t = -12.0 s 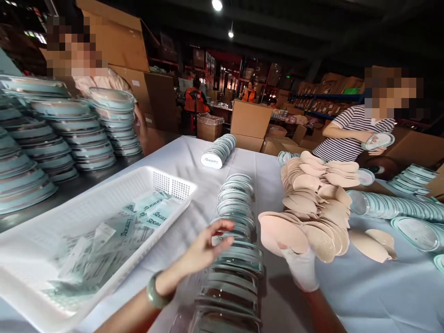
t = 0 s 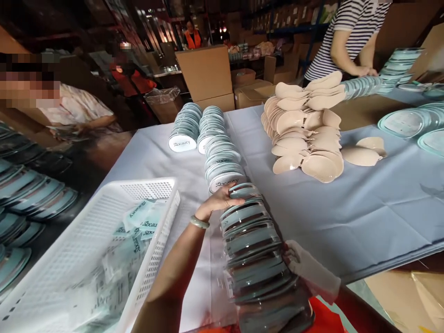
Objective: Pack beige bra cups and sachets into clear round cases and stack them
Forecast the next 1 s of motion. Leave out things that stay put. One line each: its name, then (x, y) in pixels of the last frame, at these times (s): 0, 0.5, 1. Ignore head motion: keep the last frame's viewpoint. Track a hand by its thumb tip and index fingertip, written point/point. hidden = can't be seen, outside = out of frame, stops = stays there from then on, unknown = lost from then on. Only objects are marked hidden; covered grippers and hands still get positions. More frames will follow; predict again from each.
row of clear round cases: (254, 254) (254, 259) (262, 259)
left hand: (247, 202)/(247, 188) (248, 203)/(247, 191) (239, 227)/(231, 202)

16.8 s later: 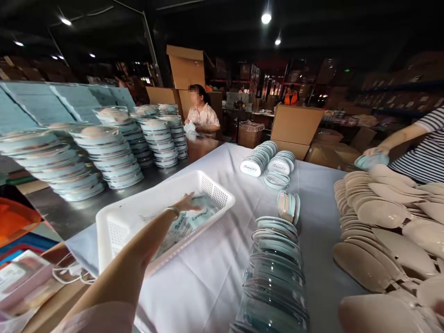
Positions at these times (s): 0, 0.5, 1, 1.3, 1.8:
pair of beige bra cups: hidden hidden (280, 233) (287, 244) (295, 254)
left hand: (204, 208)/(196, 195) (215, 185)/(215, 193) unknown

